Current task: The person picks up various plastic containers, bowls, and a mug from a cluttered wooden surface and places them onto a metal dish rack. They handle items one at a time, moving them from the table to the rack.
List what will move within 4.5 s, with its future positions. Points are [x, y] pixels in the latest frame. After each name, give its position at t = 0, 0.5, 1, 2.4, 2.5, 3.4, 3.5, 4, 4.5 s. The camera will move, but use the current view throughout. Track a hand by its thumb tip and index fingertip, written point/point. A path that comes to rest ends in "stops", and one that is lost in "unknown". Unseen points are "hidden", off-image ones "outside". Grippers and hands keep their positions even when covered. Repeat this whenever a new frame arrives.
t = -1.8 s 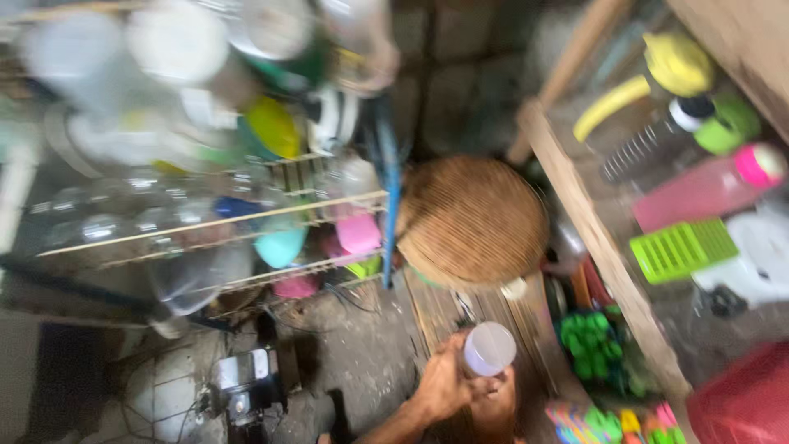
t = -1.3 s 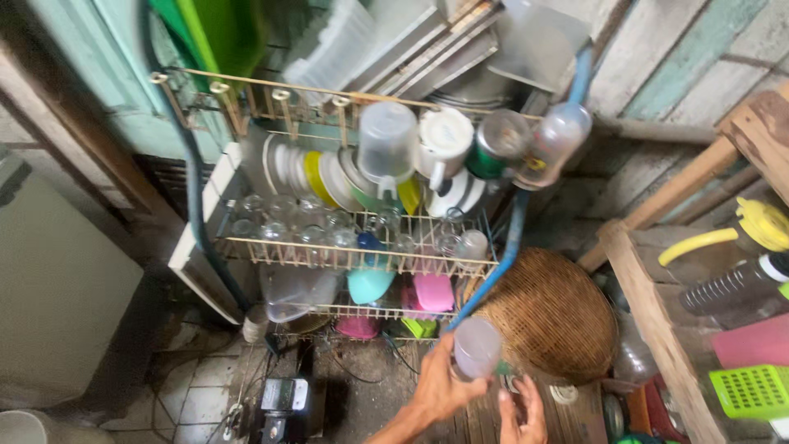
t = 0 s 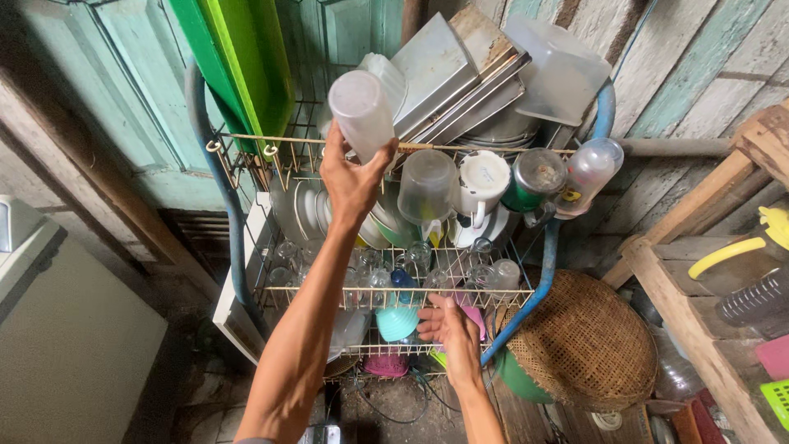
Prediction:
frosted plastic tumbler: [362, 113] [365, 140] [351, 200] [351, 200] [351, 200] hidden hidden hidden hidden
left hand: [393, 143]/[349, 105] [388, 170]/[347, 134] [385, 198]/[330, 161] outside outside [392, 401]/[382, 402] [393, 390]/[387, 390] [394, 371]/[388, 373] [403, 355]/[396, 344]
right hand: [452, 303]/[430, 297] [472, 329]/[452, 327] [489, 354]/[470, 353] outside outside outside [466, 433]/[457, 430] [447, 388]/[444, 384] [438, 340]/[457, 322]

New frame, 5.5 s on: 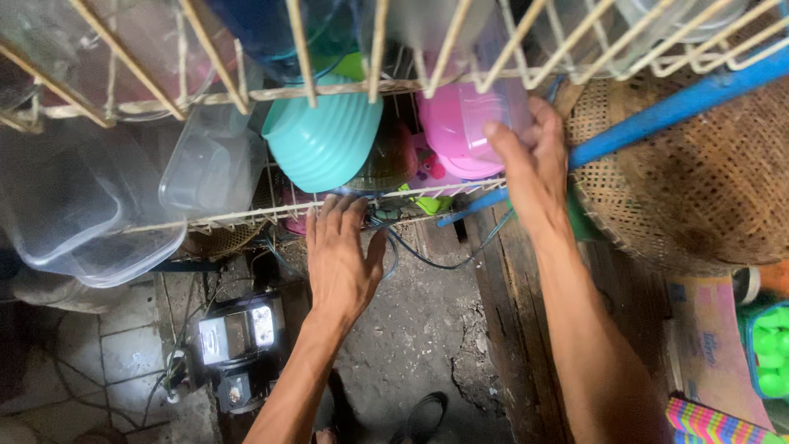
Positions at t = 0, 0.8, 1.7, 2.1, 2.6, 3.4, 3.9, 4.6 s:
small clear rectangular container: [496, 117] [589, 363] [617, 398] [600, 394] [614, 407] stops
left hand: [381, 231]/[360, 197] [552, 412]/[545, 398] [550, 421]/[548, 405] [521, 377]/[514, 370] [416, 302]/[409, 290] [395, 253]/[387, 206] [385, 255]/[392, 205] [411, 241]/[392, 194]
right hand: [494, 133]/[532, 104] [573, 401]/[605, 385] [582, 398]/[632, 427] [573, 401]/[614, 418] [583, 331]/[619, 315] [435, 154]/[491, 106] [429, 144]/[489, 113] [453, 166]/[508, 123]

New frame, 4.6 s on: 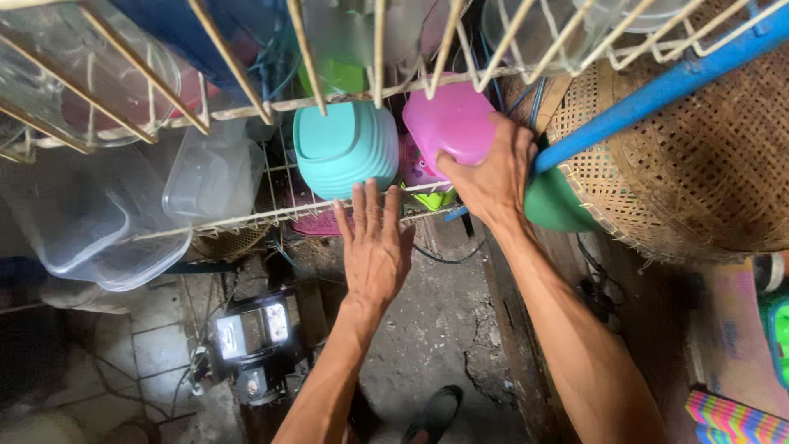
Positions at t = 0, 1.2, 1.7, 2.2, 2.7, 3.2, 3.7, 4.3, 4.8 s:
pink translucent container: [450, 123] [541, 332] [569, 362] [580, 342] [567, 327] [564, 331] [555, 335] stops
left hand: [411, 228]/[390, 185] [563, 419]/[558, 402] [558, 402]/[546, 378] [549, 401]/[539, 382] [514, 384]/[505, 366] [467, 351]/[458, 327] [401, 248]/[395, 200] [390, 239]/[385, 189] [388, 241]/[384, 190]
right hand: [445, 156]/[494, 113] [599, 402]/[573, 354] [585, 391]/[582, 380] [584, 352]/[591, 361] [552, 331]/[585, 356] [545, 339]/[579, 341] [488, 180]/[499, 171] [427, 25]/[439, 35] [420, 28]/[422, 37]

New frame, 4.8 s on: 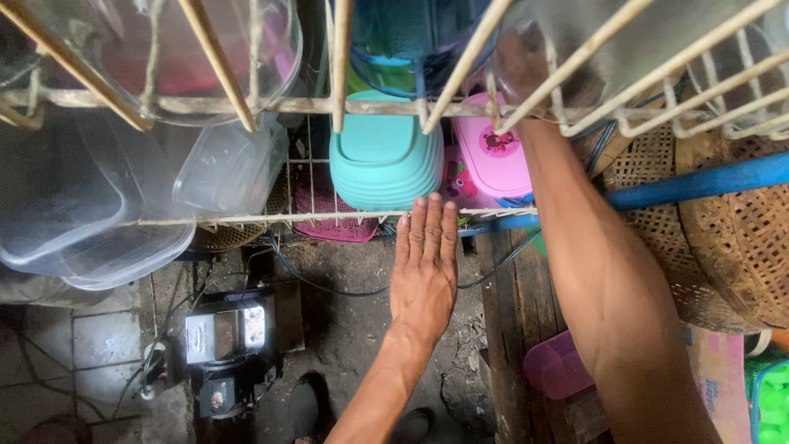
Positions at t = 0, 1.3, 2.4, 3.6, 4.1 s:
left hand: [439, 257]/[446, 203] [463, 346]/[441, 282] outside unknown
right hand: [495, 28]/[492, 38] [554, 314]/[622, 286] unknown

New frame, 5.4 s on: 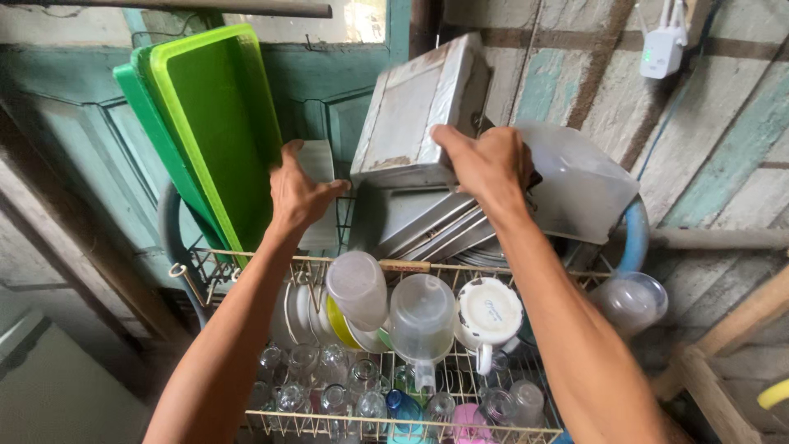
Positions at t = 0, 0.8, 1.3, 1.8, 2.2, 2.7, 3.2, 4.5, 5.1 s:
square metal baking pan: [419, 117] [372, 191] [373, 194] [368, 214] [368, 214] hidden hidden hidden hidden
stack of translucent white tubs: [313, 191] [327, 177] [341, 184] [325, 217] [284, 284] hidden hidden hidden hidden
left hand: [345, 187]/[297, 141] [349, 206]/[325, 142] [353, 204]/[330, 151] [326, 222]/[291, 187] [235, 415]/[223, 390] outside outside outside outside
right hand: [437, 135]/[457, 165] [377, 167]/[406, 186] [382, 170]/[410, 192] [433, 198]/[440, 203] [523, 346]/[520, 342] outside outside outside outside

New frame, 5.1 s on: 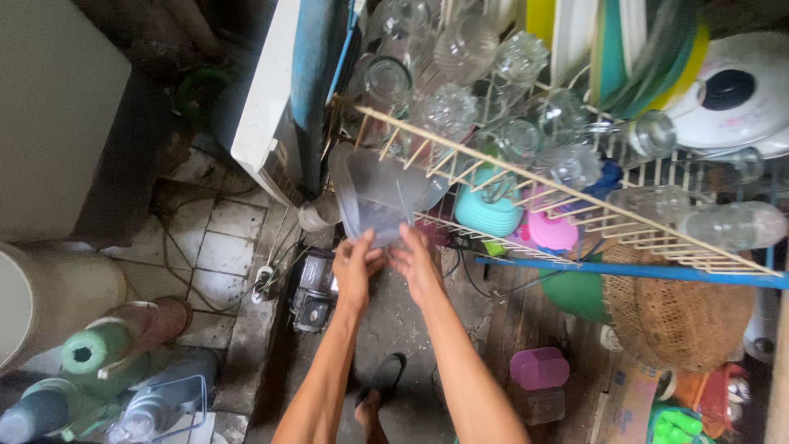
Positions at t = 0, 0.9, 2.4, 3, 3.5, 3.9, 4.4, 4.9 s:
large clear plastic container: [377, 197] [472, 339] outside outside outside outside outside outside
left hand: [366, 235]/[363, 236] [432, 373]/[453, 376] outside outside outside outside/[500, 440] outside [503, 442]/[498, 441]
right hand: [406, 230]/[406, 227] [505, 400]/[492, 387] outside outside outside outside outside outside

